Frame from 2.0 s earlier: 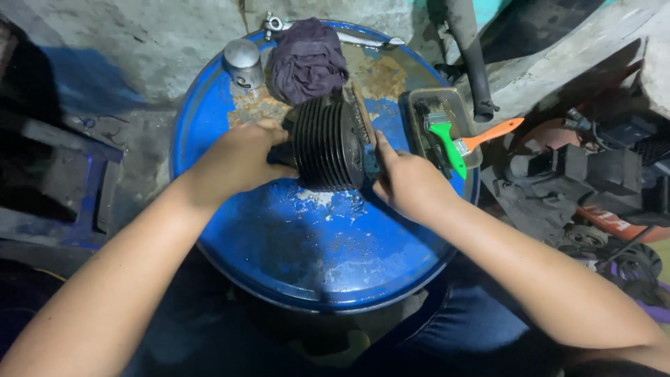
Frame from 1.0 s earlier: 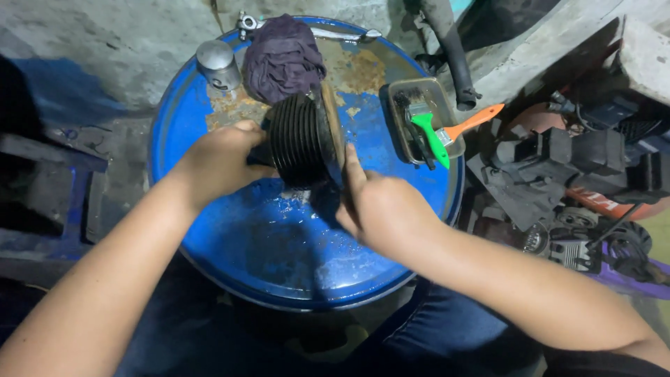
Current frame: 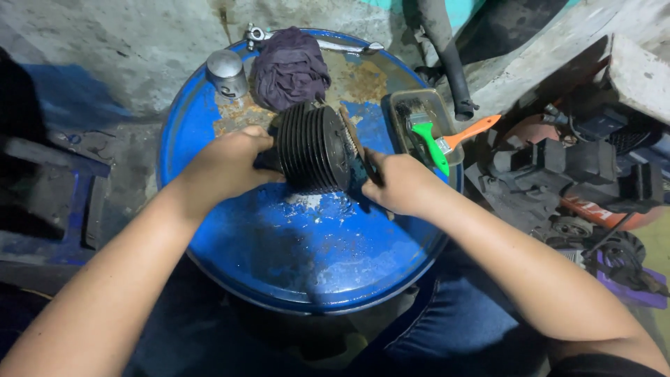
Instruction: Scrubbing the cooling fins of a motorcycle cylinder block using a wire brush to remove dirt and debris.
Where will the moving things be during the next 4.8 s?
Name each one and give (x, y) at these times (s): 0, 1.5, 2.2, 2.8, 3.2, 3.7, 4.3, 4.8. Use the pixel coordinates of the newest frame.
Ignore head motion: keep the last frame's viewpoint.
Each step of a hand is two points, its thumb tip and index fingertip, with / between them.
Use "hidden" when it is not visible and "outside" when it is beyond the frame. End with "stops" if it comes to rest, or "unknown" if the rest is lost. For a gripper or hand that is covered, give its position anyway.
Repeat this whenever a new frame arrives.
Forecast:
wooden wire brush: (360, 152) (340, 123) (338, 123) (362, 165) (369, 196) (351, 162) (343, 168) (343, 143)
right hand: (362, 191)/(364, 161) (345, 177)/(356, 133) (348, 171)/(352, 133) (360, 204)/(370, 176) (373, 234)/(380, 205) (363, 222)/(361, 167) (348, 240)/(353, 171) (350, 210)/(352, 146)

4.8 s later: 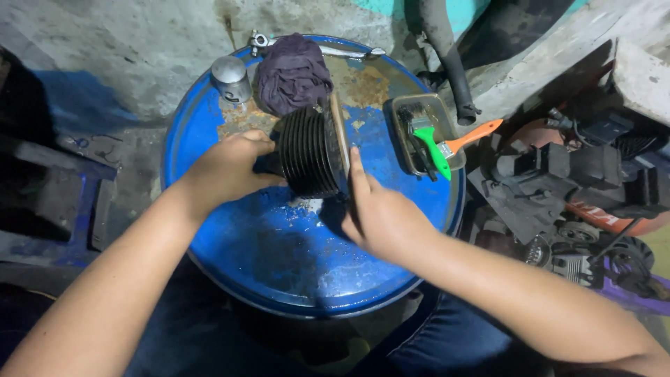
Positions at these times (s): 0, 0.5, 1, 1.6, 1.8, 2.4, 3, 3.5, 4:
wooden wire brush: (344, 149) (344, 151) (360, 208) (366, 217) (364, 223) (366, 219) (364, 211) (377, 224) (393, 183)
right hand: (351, 216)/(354, 152) (352, 218)/(354, 153) (363, 270)/(366, 206) (374, 288)/(370, 207) (377, 294)/(373, 215) (373, 293)/(372, 210) (372, 282)/(370, 202) (386, 272)/(379, 211) (399, 219)/(397, 170)

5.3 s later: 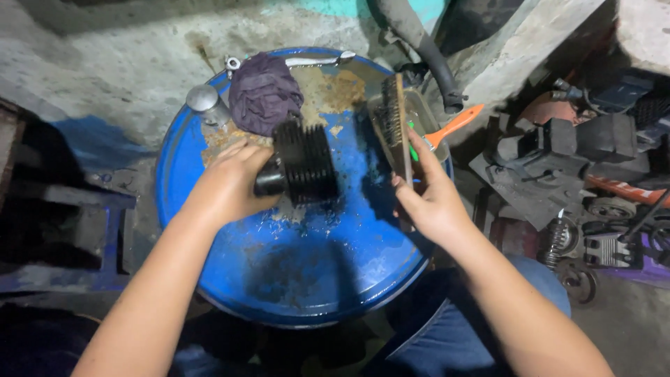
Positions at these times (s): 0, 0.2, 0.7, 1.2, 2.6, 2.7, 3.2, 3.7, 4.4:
black finned cylinder block: (303, 163) (295, 164) (288, 167) (274, 181) (313, 196) (313, 198) (310, 197) (312, 183) (307, 181)
wooden wire brush: (401, 141) (404, 141) (404, 145) (401, 142) (408, 144) (405, 144) (390, 154) (388, 152) (382, 147)
left hand: (274, 200)/(272, 158) (268, 199)/(266, 159) (261, 204)/(258, 162) (238, 212)/(241, 166) (315, 202)/(305, 167) (311, 202)/(299, 170) (319, 204)/(310, 167) (329, 168)/(302, 148) (308, 173)/(279, 161)
right hand: (395, 183)/(408, 129) (400, 183)/(415, 127) (398, 184)/(416, 127) (396, 188)/(412, 133) (407, 190)/(420, 136) (403, 190)/(417, 136) (388, 195)/(399, 148) (389, 194)/(402, 142) (392, 179)/(386, 146)

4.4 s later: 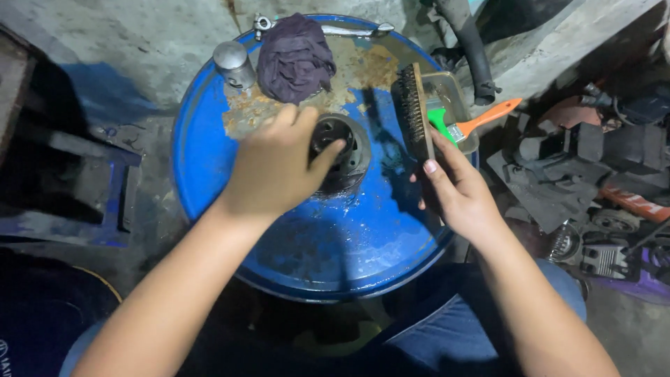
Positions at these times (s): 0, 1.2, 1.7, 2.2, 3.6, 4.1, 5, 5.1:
black finned cylinder block: (335, 155) (325, 148) stops
wooden wire brush: (421, 128) (394, 186) (392, 181) (365, 187) (363, 185) (366, 183) (385, 180) (389, 176)
left hand: (342, 145)/(314, 129) (264, 139)/(269, 126) (275, 145)/(281, 136) (292, 153)/(299, 147) (321, 172)/(333, 149) (318, 169)/(331, 150) stops
right hand: (427, 162)/(424, 128) (403, 164)/(427, 153) (404, 155)/(428, 153) (376, 161)/(397, 163) (373, 156)/(391, 154) (381, 158)/(404, 159) (401, 149)/(416, 156) (406, 146)/(420, 153)

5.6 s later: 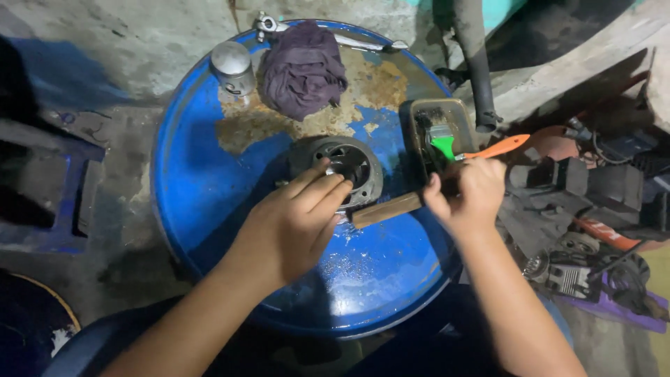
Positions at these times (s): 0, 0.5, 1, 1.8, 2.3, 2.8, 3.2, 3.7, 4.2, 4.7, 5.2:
wooden wire brush: (408, 203) (419, 203) (411, 202) (428, 194) (423, 197) (414, 199) (422, 196) (422, 196) (413, 198) (414, 198) (398, 205)
left hand: (337, 215)/(346, 189) (340, 217)/(348, 187) (341, 218)/(347, 188) (326, 216)/(348, 183) (326, 223)/(347, 182) (323, 224)/(348, 182) (320, 225)/(348, 182) (319, 223)/(348, 182) (323, 224)/(346, 183) (336, 224)/(349, 185) (354, 232)/(345, 188)
right hand: (432, 175)/(447, 180) (455, 178)/(471, 191) (446, 181)/(461, 187) (465, 172)/(483, 181) (458, 173)/(476, 180) (448, 173)/(462, 184) (458, 169)/(472, 180) (457, 172)/(472, 182) (447, 172)/(461, 177) (448, 174)/(469, 188) (431, 183)/(452, 197)

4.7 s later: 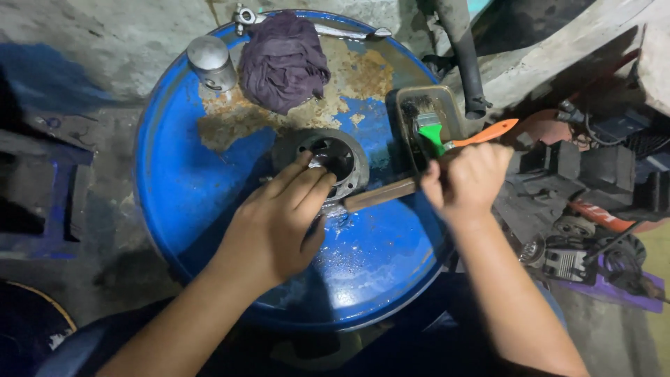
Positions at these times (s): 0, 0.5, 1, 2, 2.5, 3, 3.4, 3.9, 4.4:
wooden wire brush: (401, 188) (385, 197) (390, 194) (412, 180) (409, 179) (404, 181) (409, 176) (405, 177) (402, 179)
left hand: (322, 219)/(332, 178) (342, 226)/(329, 182) (353, 219)/(327, 190) (305, 206)/(328, 182) (296, 200)/(328, 180) (296, 203)/(328, 177) (294, 201)/(327, 176) stops
right hand: (435, 163)/(456, 176) (417, 173)/(439, 186) (401, 194)/(439, 185) (405, 195)/(463, 175) (400, 193)/(456, 176) (395, 195)/(445, 178) (401, 190)/(443, 170) (397, 191)/(441, 172) (393, 194)/(436, 175)

